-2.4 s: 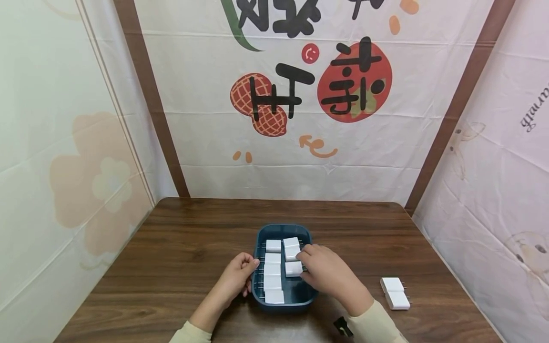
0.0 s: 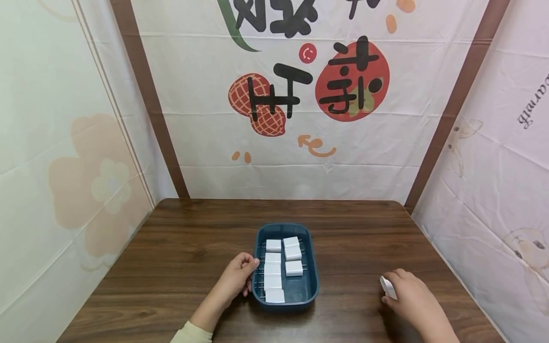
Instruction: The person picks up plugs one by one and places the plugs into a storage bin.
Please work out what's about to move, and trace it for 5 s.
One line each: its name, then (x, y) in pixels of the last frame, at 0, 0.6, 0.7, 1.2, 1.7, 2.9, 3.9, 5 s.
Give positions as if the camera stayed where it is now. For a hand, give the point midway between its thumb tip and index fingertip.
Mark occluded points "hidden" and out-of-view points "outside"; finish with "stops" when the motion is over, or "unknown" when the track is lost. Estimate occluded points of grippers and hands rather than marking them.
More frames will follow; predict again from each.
white charger plug: (392, 293) (396, 297) (396, 297) (396, 298) (395, 299) (377, 288) (347, 278) (320, 267)
right hand: (370, 288) (379, 295) (379, 295) (381, 298) (379, 300) (361, 289) (333, 279) (306, 267)

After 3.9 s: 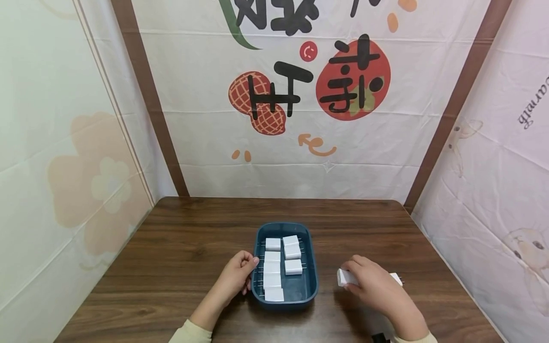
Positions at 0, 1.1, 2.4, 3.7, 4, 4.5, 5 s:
white charger plug: (347, 277) (319, 266) (293, 274) (291, 280) stops
right hand: (332, 278) (305, 266) (280, 274) (278, 279) stops

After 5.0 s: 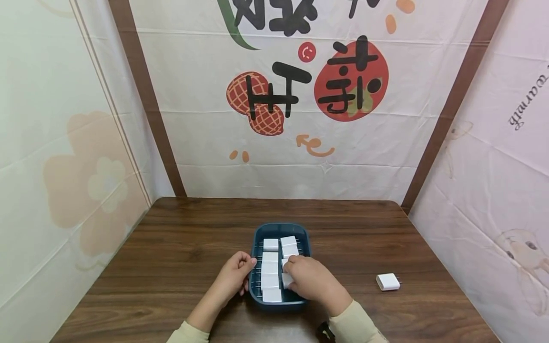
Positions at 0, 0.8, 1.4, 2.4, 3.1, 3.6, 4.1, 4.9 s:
right hand: (275, 279) (277, 277) (277, 277) (279, 277) (285, 278) (293, 277) (312, 276) (335, 273)

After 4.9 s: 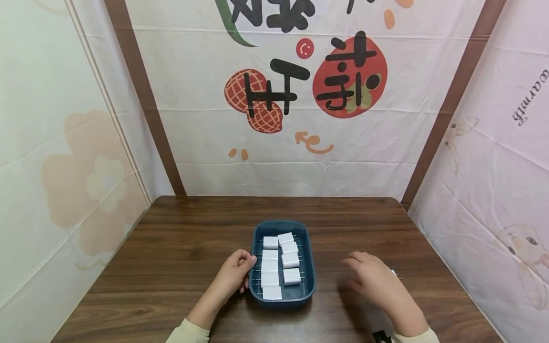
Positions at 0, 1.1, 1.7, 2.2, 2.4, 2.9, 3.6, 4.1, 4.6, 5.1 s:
white charger plug: (394, 273) hidden hidden hidden hidden (383, 278) (381, 276) (373, 274) (360, 269) (353, 265)
right hand: (335, 271) (353, 270) (359, 269) (360, 270) (361, 271) (369, 279) (366, 275) (358, 274) (345, 269) (336, 265)

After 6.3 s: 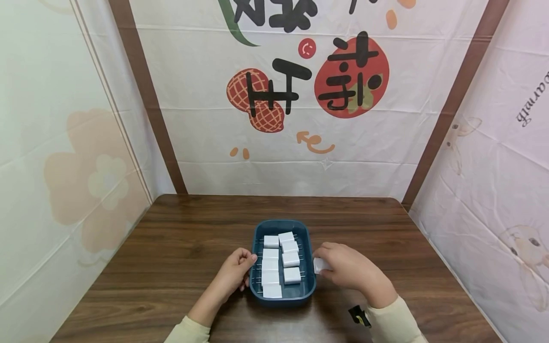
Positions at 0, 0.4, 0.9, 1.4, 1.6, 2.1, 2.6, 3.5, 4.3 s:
white charger plug: (321, 265) (310, 266) (301, 269) (293, 276) (290, 279) (289, 285) (288, 287) stops
right hand: (305, 265) (297, 265) (287, 269) (279, 275) (276, 279) (276, 286) stops

